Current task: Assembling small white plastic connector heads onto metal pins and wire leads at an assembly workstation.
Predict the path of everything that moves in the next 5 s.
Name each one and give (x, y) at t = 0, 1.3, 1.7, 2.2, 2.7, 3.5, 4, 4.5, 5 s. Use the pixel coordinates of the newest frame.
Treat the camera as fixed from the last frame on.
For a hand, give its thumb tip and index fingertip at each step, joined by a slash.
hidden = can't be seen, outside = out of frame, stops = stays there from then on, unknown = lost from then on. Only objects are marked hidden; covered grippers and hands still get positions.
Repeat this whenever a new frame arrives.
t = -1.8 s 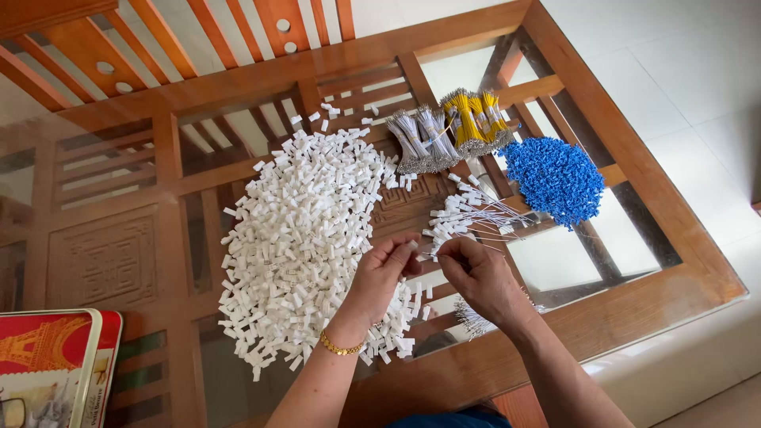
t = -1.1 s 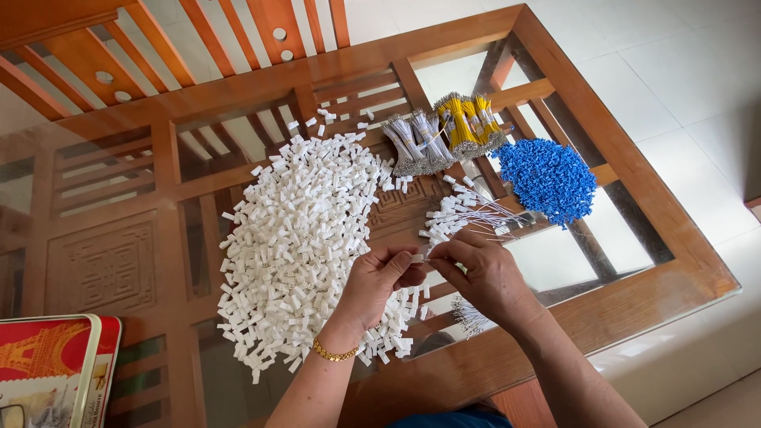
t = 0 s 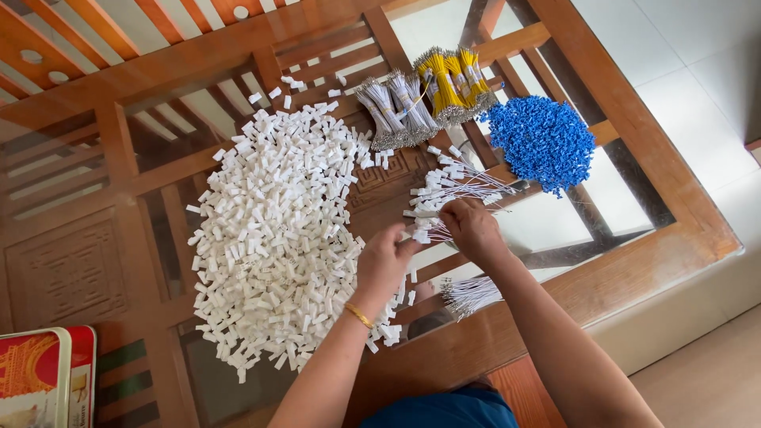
small bunch of white wire leads: hidden hidden hidden (492, 245) (444, 213) (441, 213) (443, 218) (428, 227) (439, 220)
left hand: (423, 242)/(405, 229) (425, 293)/(427, 280) (445, 305)/(446, 281) (451, 298)/(445, 291) (397, 226)/(403, 214) (405, 230)/(408, 225) (389, 222)/(387, 210) (400, 229)/(401, 224) (400, 236)/(401, 224)
right hand: (443, 216)/(444, 211) (452, 265)/(448, 259) (460, 255)/(454, 260) (503, 222)/(490, 213) (428, 225)/(431, 228) (419, 219)/(419, 227) (429, 229)/(430, 234) (407, 233)/(410, 248) (425, 235)/(431, 248)

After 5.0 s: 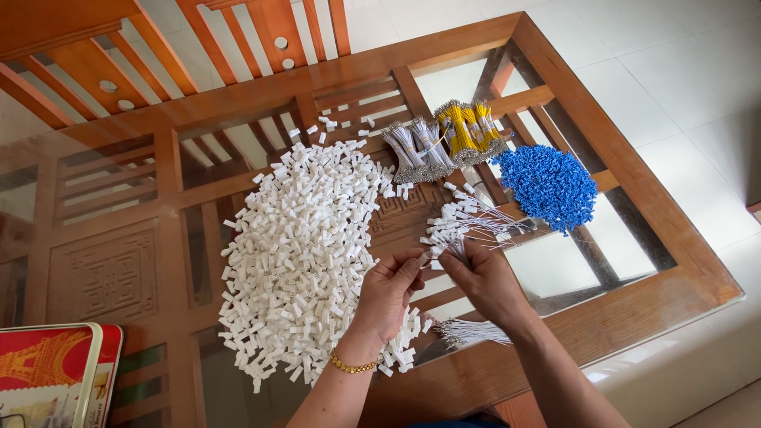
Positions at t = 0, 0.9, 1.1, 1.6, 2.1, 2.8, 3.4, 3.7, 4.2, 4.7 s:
left hand: (417, 262)/(419, 251) (411, 253)/(419, 248) (419, 255)/(424, 251) (418, 256)/(424, 254) (402, 270)/(388, 265) (404, 244)/(404, 238) (426, 253)/(432, 250) (413, 245)/(420, 239) stops
right hand: (443, 261)/(447, 275) (444, 261)/(445, 266) (443, 263)/(448, 275) (435, 267)/(438, 269) (453, 242)/(455, 238) (450, 242)/(453, 252) (440, 256)/(442, 264) (448, 257)/(450, 260) stops

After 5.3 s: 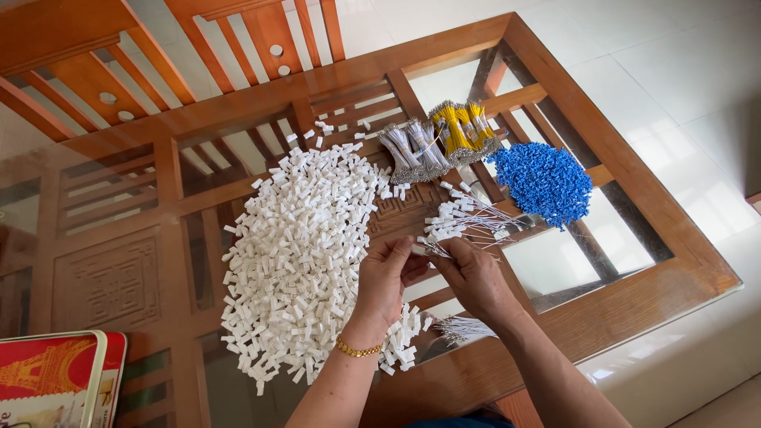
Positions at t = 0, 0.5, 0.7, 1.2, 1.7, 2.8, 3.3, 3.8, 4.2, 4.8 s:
small bunch of white wire leads: (438, 250) (434, 251) (435, 250) (440, 248) (445, 246) (448, 250) (443, 252) (449, 237) stops
left hand: (407, 240)/(410, 243) (406, 244)/(409, 247) (411, 280)/(393, 281) (391, 286)/(393, 294) (421, 253)/(423, 249) (408, 246)/(407, 239) (412, 246)/(410, 243) (433, 231)/(421, 226) (396, 225)/(386, 212) (424, 257)/(425, 248)
right hand: (433, 259)/(435, 258) (431, 262)/(436, 256) (452, 234)/(457, 232) (459, 211)/(463, 208) (432, 252)/(429, 258) (433, 257)/(442, 252) (436, 261)/(439, 255) (447, 247)/(449, 245) (467, 238)/(462, 229) (440, 255)/(442, 257)

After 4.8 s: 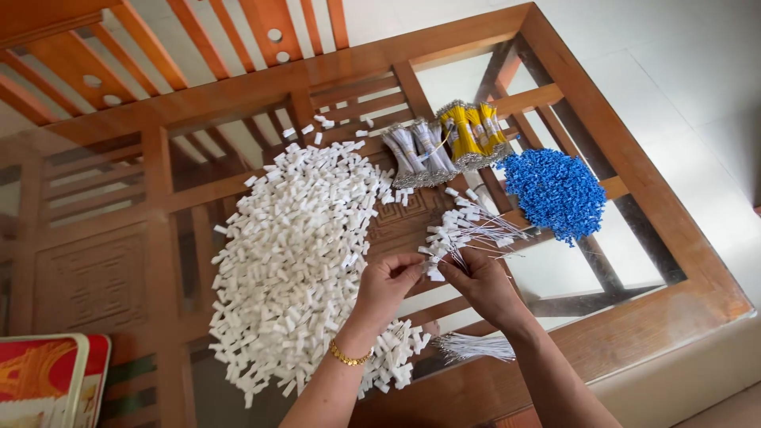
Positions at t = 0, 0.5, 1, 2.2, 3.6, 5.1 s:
small bunch of white wire leads: (454, 254) (445, 278) (443, 277) (442, 273) hidden (457, 270)
small white plastic connector: (426, 263) (413, 282) (417, 279) (414, 276) hidden hidden
left hand: (425, 271)/(426, 261) (413, 286)/(412, 269) (417, 283)/(414, 266) (411, 278)/(409, 261) (392, 295)/(392, 296) (426, 271)/(432, 276)
right hand: (443, 269)/(444, 271) (435, 289)/(439, 285) (436, 288)/(441, 280) (441, 286)/(438, 278) (463, 251)/(461, 245) (445, 281)/(445, 281)

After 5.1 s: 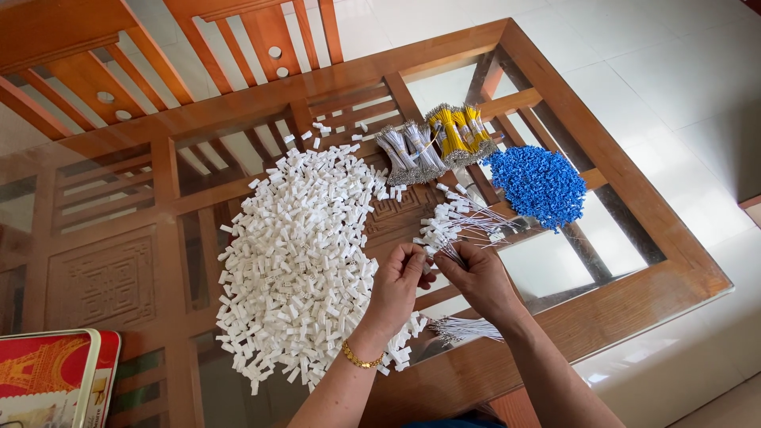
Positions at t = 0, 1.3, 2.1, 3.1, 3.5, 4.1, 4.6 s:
left hand: (422, 253)/(428, 258) (409, 256)/(416, 250) (409, 257)/(412, 257) (395, 283)/(394, 289) (418, 260)/(418, 248) (418, 250)/(423, 247) (401, 247)/(408, 240)
right hand: (440, 262)/(440, 263) (440, 266)/(443, 262) (437, 265)/(436, 267) (467, 233)/(465, 231) (468, 235)/(468, 222) (439, 255)/(435, 256) (437, 263)/(437, 261)

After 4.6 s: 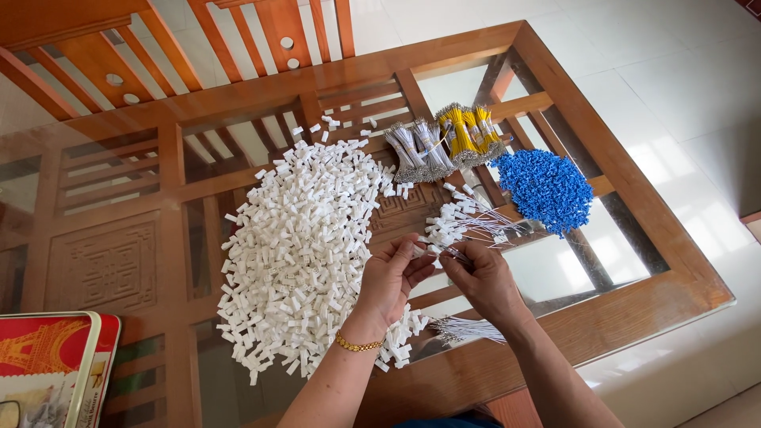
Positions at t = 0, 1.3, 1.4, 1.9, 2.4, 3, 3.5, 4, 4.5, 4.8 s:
small bunch of white wire leads: (455, 254) (454, 259) (454, 259) (450, 258) (458, 250) (467, 242) (446, 256) (455, 255) (449, 256) (449, 256)
small white plastic connector: (420, 246) (428, 260) (429, 260) (434, 260) hidden hidden hidden hidden hidden hidden
left hand: (407, 245)/(414, 238) (421, 261)/(423, 252) (421, 261)/(425, 254) (425, 261)/(428, 254) (378, 245)/(376, 240) (382, 259)/(381, 263) (422, 252)/(427, 249) (415, 253)/(425, 240) (411, 248)/(414, 242) (408, 247)/(413, 241)
right hand: (443, 261)/(443, 260) (445, 271)/(448, 265) (444, 268)/(447, 265) (446, 269)/(444, 265) (463, 237)/(462, 235) (459, 249)/(459, 245) (440, 264)/(441, 262) (445, 262)/(443, 261) (439, 261)/(445, 258) (439, 263)/(447, 258)

